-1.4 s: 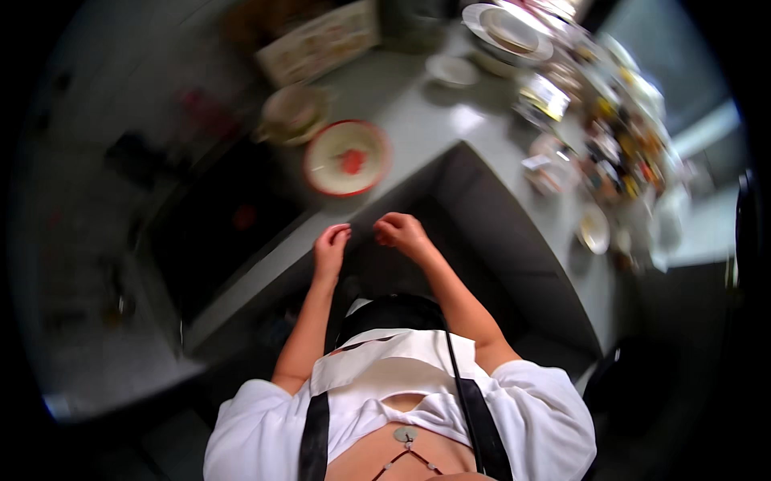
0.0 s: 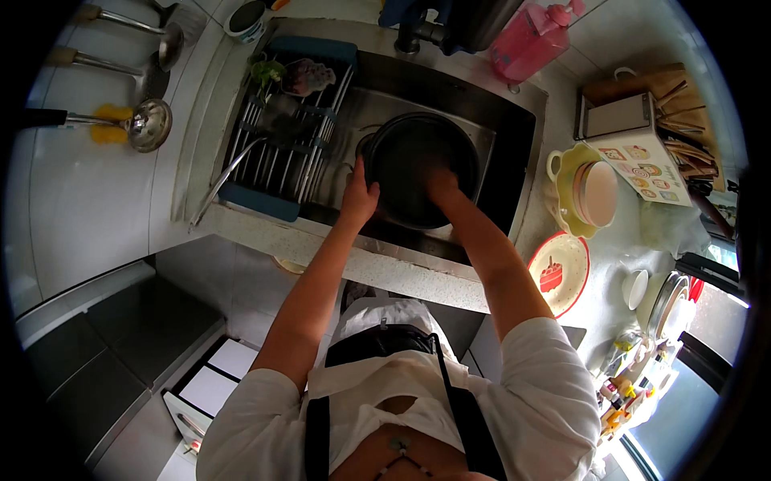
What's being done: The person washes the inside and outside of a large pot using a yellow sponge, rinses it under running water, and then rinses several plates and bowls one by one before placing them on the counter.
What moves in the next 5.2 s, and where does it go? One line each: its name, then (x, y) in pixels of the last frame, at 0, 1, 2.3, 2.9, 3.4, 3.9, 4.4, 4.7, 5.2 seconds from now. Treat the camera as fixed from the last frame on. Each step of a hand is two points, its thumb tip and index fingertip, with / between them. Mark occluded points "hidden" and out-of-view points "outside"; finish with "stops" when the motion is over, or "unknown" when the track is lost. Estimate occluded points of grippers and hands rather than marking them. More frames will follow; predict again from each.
large black pot: (420, 170) (427, 184) stops
yellow sponge with red patterned side: hidden hidden hidden hidden hidden hidden (404, 161) (451, 180) (390, 179)
left hand: (375, 185)/(358, 153) (380, 190)/(367, 164) (375, 182)/(364, 156) (379, 184)/(367, 159) (380, 192)/(365, 169) stops
right hand: (428, 185)/(429, 178) (438, 195)/(437, 189) (431, 234)/(434, 225) (451, 164)/(444, 160) (417, 212)/(415, 210) (441, 176)/(437, 170) (415, 146)/(409, 142) (463, 179)/(460, 174) (384, 167)/(381, 162)

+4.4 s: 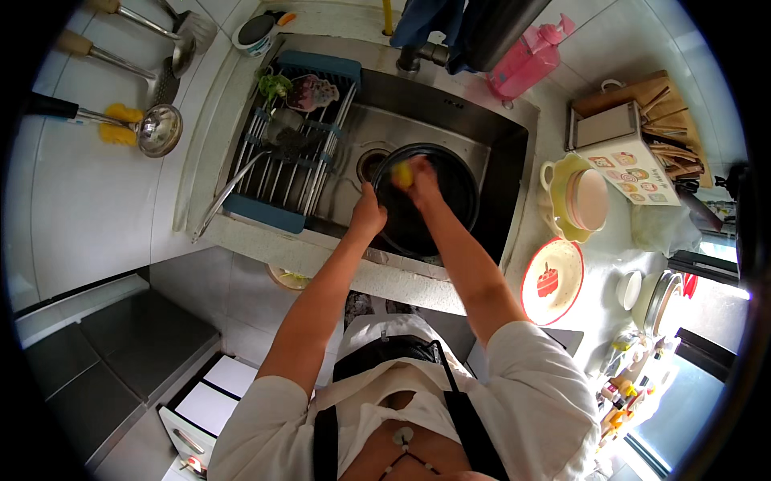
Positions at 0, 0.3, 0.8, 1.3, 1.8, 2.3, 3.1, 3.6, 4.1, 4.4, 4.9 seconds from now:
large black pot: (425, 200) (421, 199) (422, 197) (427, 198) (434, 198) (424, 196) (436, 170) (426, 169) (423, 171) (414, 166) (412, 157)
yellow sponge with red patterned side: (401, 176) (446, 194) (388, 194) (395, 202) (401, 211) (408, 220) (454, 190) (476, 168) (479, 181) (483, 188) (476, 199)
left hand: (381, 206)/(367, 183) (379, 207)/(360, 182) (379, 198)/(363, 183) (385, 203)/(367, 184) (390, 202)/(381, 190) (384, 206)/(380, 199) (429, 221)/(424, 202) (438, 199)/(421, 191) (408, 148)/(401, 159) (361, 144)/(378, 155) (413, 165)/(404, 153)
right hand: (412, 162)/(406, 157) (458, 193)/(455, 188) (383, 182)/(379, 178) (452, 197)/(450, 191) (443, 183)/(439, 179) (411, 224)/(417, 223) (463, 172)/(461, 190) (489, 163)/(479, 161) (493, 179)/(480, 173) (497, 185)/(485, 178) (491, 194)/(480, 191)

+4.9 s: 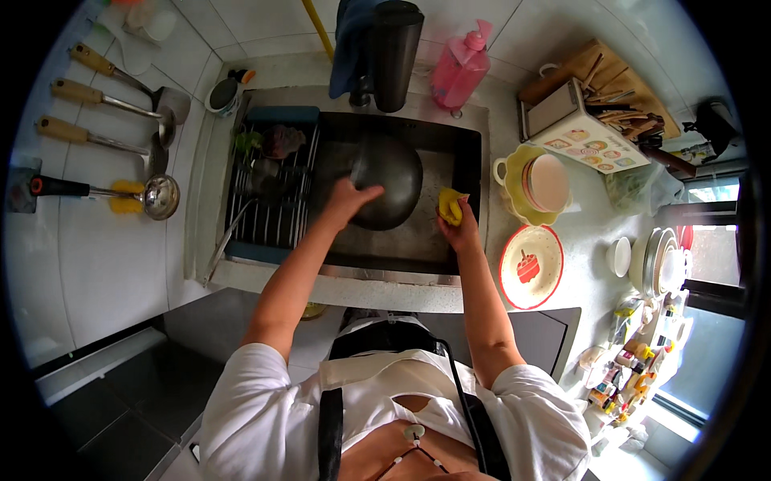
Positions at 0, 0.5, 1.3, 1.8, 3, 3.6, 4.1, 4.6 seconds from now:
large black pot: (379, 182) (392, 193) (388, 195) (387, 195) (385, 194) (390, 208) (381, 199) (372, 187)
yellow sponge with red patterned side: (449, 206) (445, 222) hidden hidden hidden (366, 202) (377, 226) (377, 211)
left hand: (380, 189)/(373, 179) (388, 239)/(394, 233) (353, 209)/(336, 191) (353, 210)/(336, 191) (349, 207)/(333, 191) (349, 213)/(339, 193) (341, 208)/(323, 193) (339, 218)/(323, 204)
right hand: (461, 199)/(452, 198) (453, 209)/(443, 211) (405, 193)/(406, 182) (371, 211)/(371, 210) (395, 193)/(397, 189) (370, 211)/(368, 205) (378, 223)/(383, 221) (489, 222)/(487, 219)

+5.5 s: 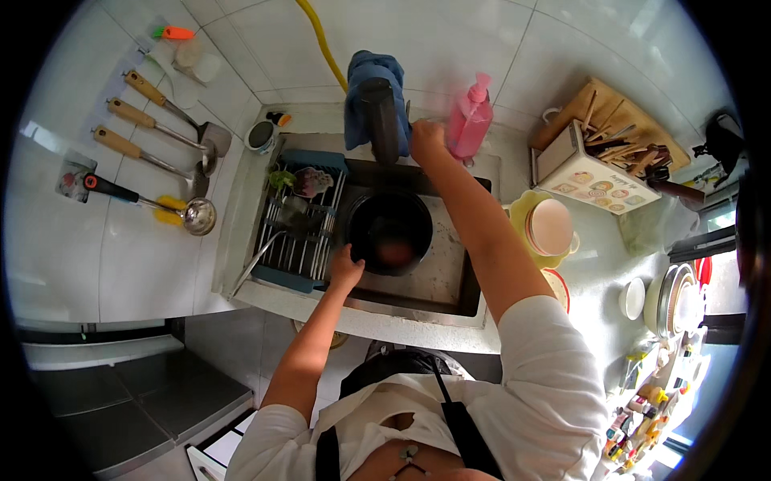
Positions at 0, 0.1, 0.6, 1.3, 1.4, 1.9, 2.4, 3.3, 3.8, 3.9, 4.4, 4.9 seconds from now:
red-rimmed cream plate: (555, 291) (555, 291) (555, 291) (555, 291) (555, 291) (555, 291) (555, 291) (555, 291) (531, 303) (528, 301) (442, 267) (391, 195)
left hand: (362, 261)/(349, 246) (360, 256)/(348, 240) (395, 248)/(394, 242) (375, 250)/(371, 238) (376, 250)/(373, 237) (371, 255)/(368, 243) (375, 255)/(372, 243) (408, 255)/(408, 243) (461, 272)/(464, 264) (456, 272)/(458, 264) (402, 251)/(417, 254) (367, 209)/(363, 193)
right hand: (413, 138)/(411, 126) (417, 144)/(413, 128) (433, 152)/(438, 147) (415, 119)/(415, 123) (413, 120)/(416, 122) (412, 109)/(404, 118) (421, 113)/(411, 119) (484, 251)/(484, 240) (543, 321)/(551, 320) (539, 322)/(545, 318) (471, 276)/(476, 262) (407, 203)/(404, 198)

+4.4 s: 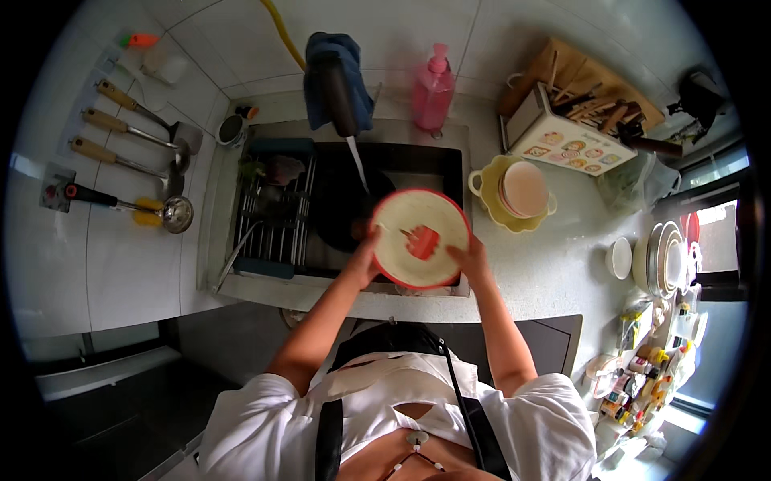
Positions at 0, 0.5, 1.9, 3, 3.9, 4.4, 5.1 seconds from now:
red-rimmed cream plate: (419, 239) (357, 173) (336, 187) (367, 174) (361, 201) (369, 187) (382, 165)
left hand: (377, 228)/(393, 229) (339, 189)/(333, 174) (330, 210)/(319, 180) (345, 166)/(345, 157) (339, 178)/(347, 181) (329, 163)/(340, 162) (336, 155)/(352, 150)
right hand: (451, 247)/(454, 232) (379, 181)/(376, 176) (356, 165)/(378, 148) (403, 184)/(394, 161) (348, 163)/(355, 141) (397, 163)/(397, 169) (415, 156)/(407, 157)

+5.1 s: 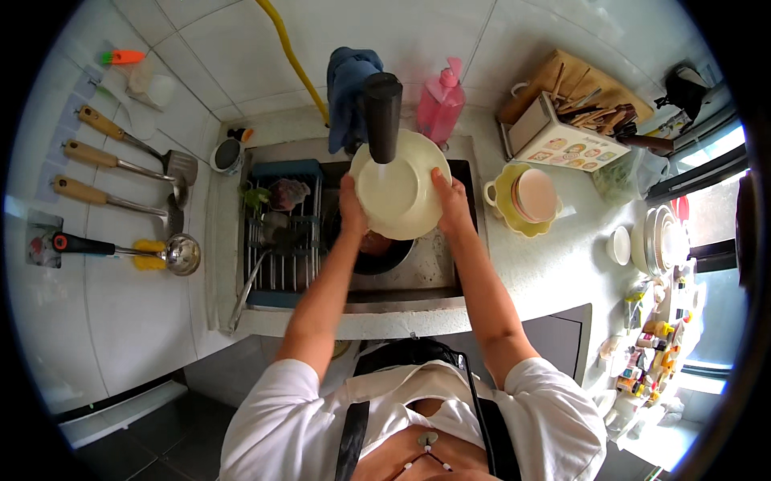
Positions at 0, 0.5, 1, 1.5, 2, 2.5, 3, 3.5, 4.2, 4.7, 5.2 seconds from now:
red-rimmed cream plate: (399, 184) (378, 191) (399, 215) (445, 258) (511, 276) (551, 276) (565, 273) stops
small pink bowl: (536, 195) (536, 195) (536, 195) (536, 195) (536, 195) (536, 195) (536, 195) (534, 193) (503, 182) (381, 190) (400, 190)
left hand: (349, 176)/(363, 169) (397, 192)/(380, 171) (369, 180)/(380, 183) (396, 229)/(404, 230) (481, 267)/(477, 243) (526, 268)/(523, 251) (506, 253)/(507, 245) (439, 252)/(439, 243) (393, 226)/(395, 220) (362, 180)/(363, 174) (382, 181)/(377, 167)
right hand: (436, 173)/(426, 175) (408, 189)/(399, 187) (425, 206)/(415, 210) (452, 293)/(450, 285) (515, 315)/(512, 304) (554, 309)/(552, 299) (558, 289)/(558, 276) (538, 193)/(542, 183) (528, 181)/(526, 162) (405, 189)/(412, 173) (411, 196)/(416, 191)

